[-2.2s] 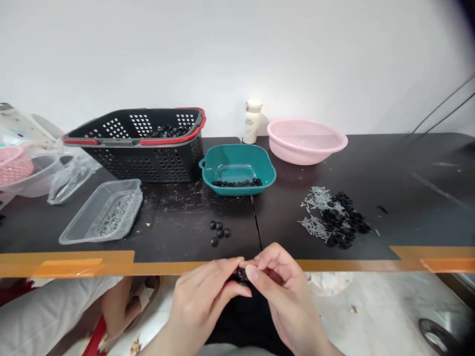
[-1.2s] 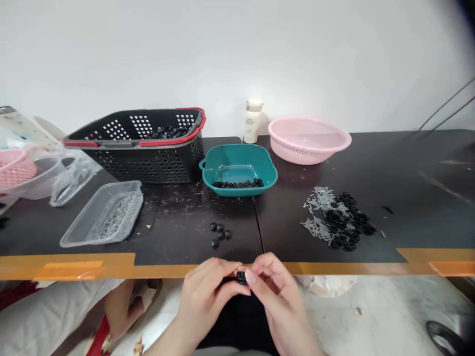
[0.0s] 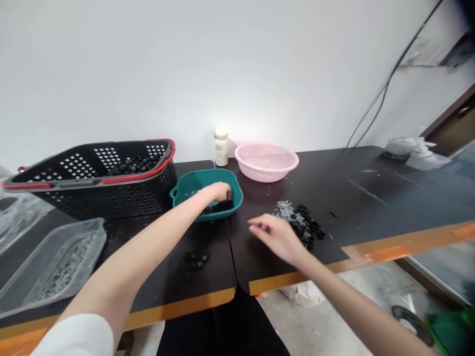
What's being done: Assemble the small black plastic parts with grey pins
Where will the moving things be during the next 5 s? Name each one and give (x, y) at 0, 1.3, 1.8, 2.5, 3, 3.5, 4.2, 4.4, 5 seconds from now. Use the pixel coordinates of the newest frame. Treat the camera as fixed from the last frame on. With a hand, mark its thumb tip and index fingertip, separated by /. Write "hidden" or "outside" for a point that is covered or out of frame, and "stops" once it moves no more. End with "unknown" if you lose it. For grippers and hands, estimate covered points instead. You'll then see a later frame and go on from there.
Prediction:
small black plastic core: hidden (216, 258) (207, 283) (206, 274) (199, 271) (202, 286) (205, 297) (208, 302) (207, 297)
grey pin: hidden (236, 253) (212, 285) (209, 275) (203, 271) (206, 284) hidden hidden hidden
black round plastic shell: hidden hidden hidden (300, 210) (259, 229) (216, 281) (218, 291) (220, 295) (219, 289)
left hand: (232, 202)/(231, 198) (225, 266)/(217, 254) (215, 289)/(206, 284) (206, 273)/(206, 267) (202, 272)/(200, 268) (207, 289)/(200, 288) (218, 303)/(202, 301) (223, 308)/(203, 311) (224, 300)/(204, 310)
right hand: (254, 227)/(249, 224) (237, 255)/(241, 248) (220, 283)/(221, 294) (295, 213)/(295, 207) (259, 234)/(250, 223) (212, 291)/(201, 282) (217, 303)/(206, 301) (218, 309)/(216, 294) (214, 296)/(231, 289)

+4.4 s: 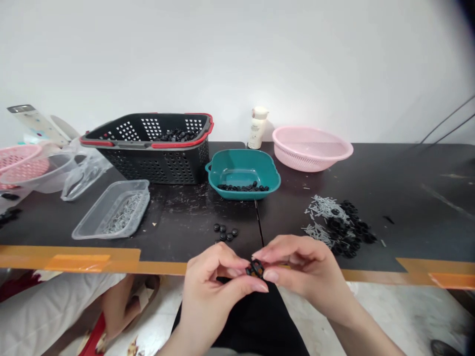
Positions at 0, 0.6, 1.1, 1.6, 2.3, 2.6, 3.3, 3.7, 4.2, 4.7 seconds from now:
small black plastic core: (250, 269) (250, 264) (253, 264) (256, 269) (256, 277) (255, 278) hidden hidden hidden hidden
black round plastic shell: (258, 267) (254, 261) (256, 262) (259, 269) (258, 276) (258, 278) (252, 229) (242, 231) stops
left hand: (265, 279)/(245, 275) (268, 271)/(249, 274) (258, 268)/(258, 267) (262, 275)/(267, 252) (267, 283)/(272, 263) (270, 283)/(274, 271) (246, 203)/(242, 202) (263, 182)/(261, 177) (268, 178)/(266, 173) (274, 220)/(265, 221)
right hand: (262, 277)/(265, 263) (259, 265)/(276, 263) (260, 261)/(274, 262) (263, 268)/(274, 266) (265, 276)/(275, 280) (265, 281)/(270, 286) (251, 235)/(245, 229) (245, 235)/(238, 220) (333, 190)/(333, 190) (324, 199)/(323, 198)

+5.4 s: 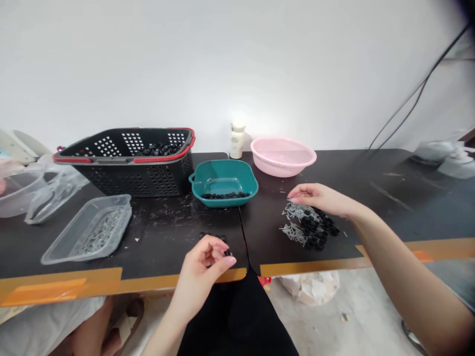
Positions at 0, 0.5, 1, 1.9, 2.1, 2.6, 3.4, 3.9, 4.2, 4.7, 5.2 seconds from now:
small black plastic core: (228, 254) (230, 262) (231, 268) (238, 257) (236, 256) (245, 252) (241, 247) (239, 241) (238, 237) (239, 246) (242, 256)
grey pin: (289, 200) (237, 259) (234, 268) (241, 257) (241, 256) (250, 250) hidden hidden hidden hidden hidden
black round plastic shell: hidden hidden hidden hidden (301, 196) (254, 239) (241, 243) (240, 237) (240, 238) (241, 244) (244, 255)
left hand: (232, 256)/(226, 253) (239, 268)/(228, 257) (240, 273)/(230, 271) (239, 253)/(238, 259) (241, 257)/(235, 255) (255, 254)/(248, 250) (247, 249)/(243, 251) (241, 245)/(241, 244) (241, 245)/(239, 226) (240, 247)/(243, 238) (243, 255)/(247, 247)
right hand: (290, 201)/(289, 201) (241, 258)/(246, 261) (249, 265)/(246, 282) (306, 197)/(311, 194) (300, 197)/(302, 193) (260, 236)/(259, 234) (245, 237)/(252, 239) (239, 249)/(246, 233) (246, 239)/(244, 233) (245, 248)/(249, 245) (250, 259)/(257, 249)

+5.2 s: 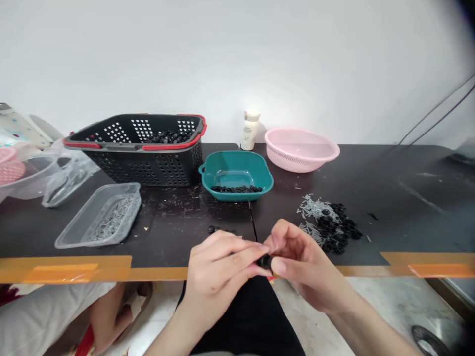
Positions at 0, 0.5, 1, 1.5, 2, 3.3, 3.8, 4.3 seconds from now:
black round plastic shell: (266, 261) (258, 260) (243, 230) (239, 235) stops
left hand: (264, 261)/(268, 251) (260, 261)/(263, 253) (242, 186)/(243, 182) (260, 184)/(258, 181) (279, 194)/(271, 196) (257, 240)/(252, 239) (254, 239)/(249, 240) (249, 242)/(247, 243)
right hand: (273, 266)/(279, 253) (260, 257)/(285, 260) (243, 231)/(238, 233) (287, 191)/(283, 193) (288, 176)/(286, 177) (290, 216)/(284, 197) (328, 204)/(331, 205) (323, 200)/(329, 201)

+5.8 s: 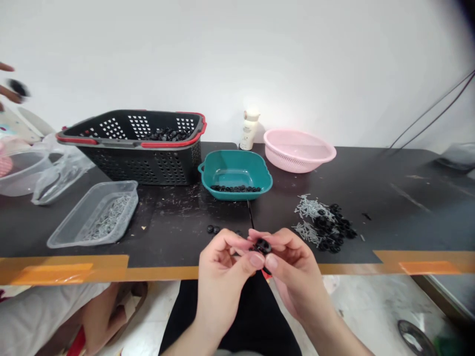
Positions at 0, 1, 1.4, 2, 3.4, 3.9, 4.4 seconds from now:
small black plastic core: (256, 249) (258, 270) (258, 267) (261, 262) (253, 258) (254, 261) (258, 261)
black round plastic shell: (263, 245) (257, 260) (255, 260) (269, 268) (264, 260) (266, 259) (268, 256)
left hand: (263, 251)/(248, 254) (285, 281)/(240, 273) (283, 282)/(249, 257) (273, 270)/(264, 252) (266, 262)/(253, 257) (268, 265)/(256, 259) (269, 269)/(259, 258)
right hand: (263, 258)/(268, 243) (267, 279)/(262, 256) (263, 271)/(263, 257) (269, 275)/(272, 263) (267, 265)/(271, 261) (269, 263)/(272, 259) (270, 261)/(276, 255)

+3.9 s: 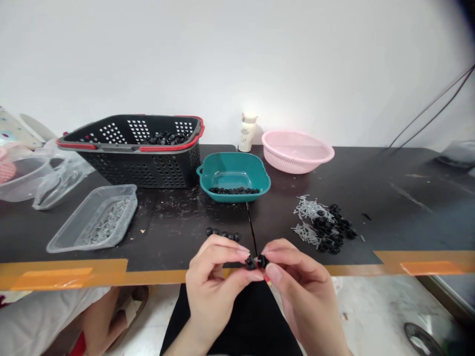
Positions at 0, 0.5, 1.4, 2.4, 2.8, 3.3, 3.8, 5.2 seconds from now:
small black plastic core: (250, 263) (254, 264) (253, 261) (256, 264) (256, 264) (257, 270) (255, 273) (259, 289)
black round plastic shell: (262, 261) (264, 259) (262, 259) (269, 266) (266, 268) (268, 274) (265, 278) (267, 295)
left hand: (264, 267)/(251, 262) (265, 271)/(254, 261) (258, 267)/(253, 257) (264, 276)/(254, 261) (267, 275)/(253, 262) (267, 282)/(257, 255) (267, 292)/(262, 263) (269, 299)/(281, 279)
right hand: (265, 266)/(268, 261) (267, 263)/(271, 257) (266, 265)/(272, 262) (267, 273)/(288, 276) (265, 276)/(287, 277) (272, 283)/(258, 269) (270, 285)/(253, 271) (269, 309)/(262, 306)

